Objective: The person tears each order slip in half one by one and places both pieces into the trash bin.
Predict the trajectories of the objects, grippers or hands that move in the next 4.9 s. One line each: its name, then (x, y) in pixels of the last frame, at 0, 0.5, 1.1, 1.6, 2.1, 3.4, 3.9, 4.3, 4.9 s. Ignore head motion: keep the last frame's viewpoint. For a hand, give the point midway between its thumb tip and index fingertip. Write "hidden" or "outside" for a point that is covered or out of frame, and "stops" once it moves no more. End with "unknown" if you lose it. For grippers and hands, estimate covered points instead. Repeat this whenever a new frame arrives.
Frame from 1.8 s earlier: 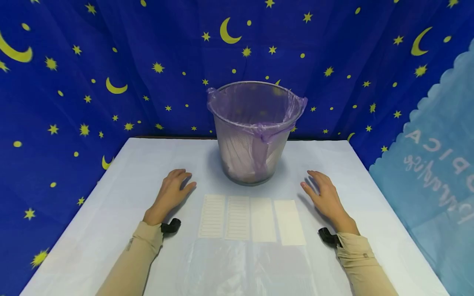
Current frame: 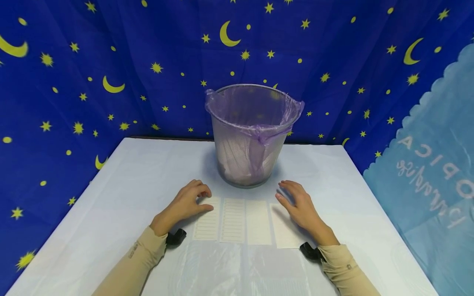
white lined order slip: (207, 220) (207, 220) (208, 220) (206, 217) (207, 203) (246, 209) (252, 212) (250, 221) (249, 224)
left hand: (210, 203) (211, 203) (211, 205) (208, 199) (204, 188) (232, 196) (240, 204) (241, 211) (244, 217)
right hand: (277, 190) (277, 190) (277, 190) (277, 189) (276, 189) (261, 198) (255, 210) (252, 217) (250, 217)

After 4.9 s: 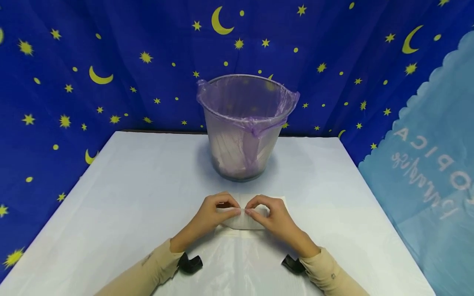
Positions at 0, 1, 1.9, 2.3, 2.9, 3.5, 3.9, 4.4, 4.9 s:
white lined order slip: (243, 219) (243, 207) (247, 184) (250, 173) (255, 157) (259, 130) (259, 117) (256, 95) (252, 87)
left hand: (238, 212) (243, 196) (246, 175) (248, 163) (253, 145) (259, 113) (259, 97) (256, 75) (251, 68)
right hand: (244, 212) (245, 197) (249, 176) (253, 164) (258, 146) (263, 115) (264, 99) (260, 76) (255, 69)

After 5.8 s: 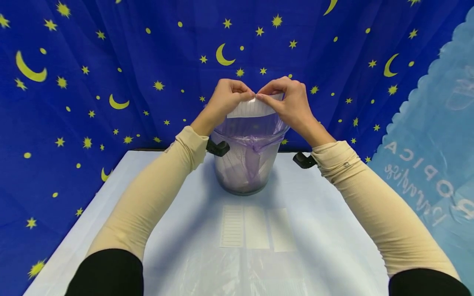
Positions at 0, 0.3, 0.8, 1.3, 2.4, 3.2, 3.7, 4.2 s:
white lined order slip: (253, 108) (252, 108) (252, 108) (235, 110) hidden hidden hidden hidden
left hand: (252, 95) (250, 99) (247, 101) (238, 93) (215, 92) (201, 104) (201, 125) (203, 143)
right hand: (256, 93) (256, 96) (258, 97) (274, 87) (288, 90) (309, 111) (304, 134) (301, 150)

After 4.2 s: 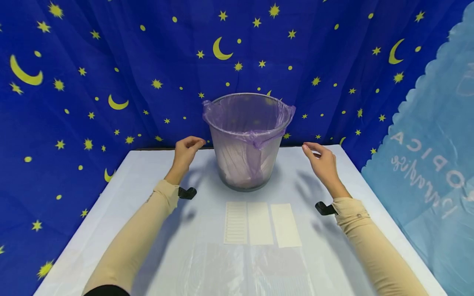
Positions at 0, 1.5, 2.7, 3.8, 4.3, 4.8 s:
left hand: (202, 141) (206, 177) (217, 185) (234, 202) stops
right hand: (302, 145) (296, 181) (288, 185) (280, 191) stops

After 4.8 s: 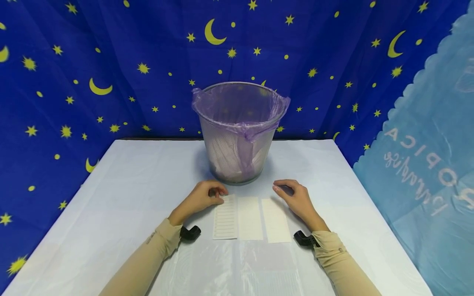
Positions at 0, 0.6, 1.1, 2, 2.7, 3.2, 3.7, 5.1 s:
white lined order slip: (225, 217) (226, 217) (227, 219) (227, 199) (242, 193) (249, 198) (253, 202) (246, 217)
left hand: (224, 198) (220, 202) (218, 203) (214, 188) (222, 189) (231, 195) (236, 196) (244, 205)
right hand: (273, 186) (273, 186) (273, 186) (272, 186) (267, 189) (255, 197) (258, 198) (247, 206)

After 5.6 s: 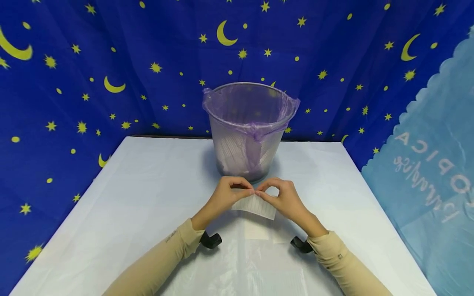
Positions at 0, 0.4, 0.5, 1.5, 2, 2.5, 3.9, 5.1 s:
white lined order slip: (254, 205) (255, 195) (256, 190) (259, 152) (261, 126) (263, 104) (257, 78) (264, 76)
left hand: (253, 192) (254, 182) (255, 176) (258, 137) (261, 109) (263, 86) (255, 59) (247, 84)
right hand: (255, 194) (256, 183) (257, 178) (261, 138) (265, 109) (266, 86) (260, 58) (263, 45)

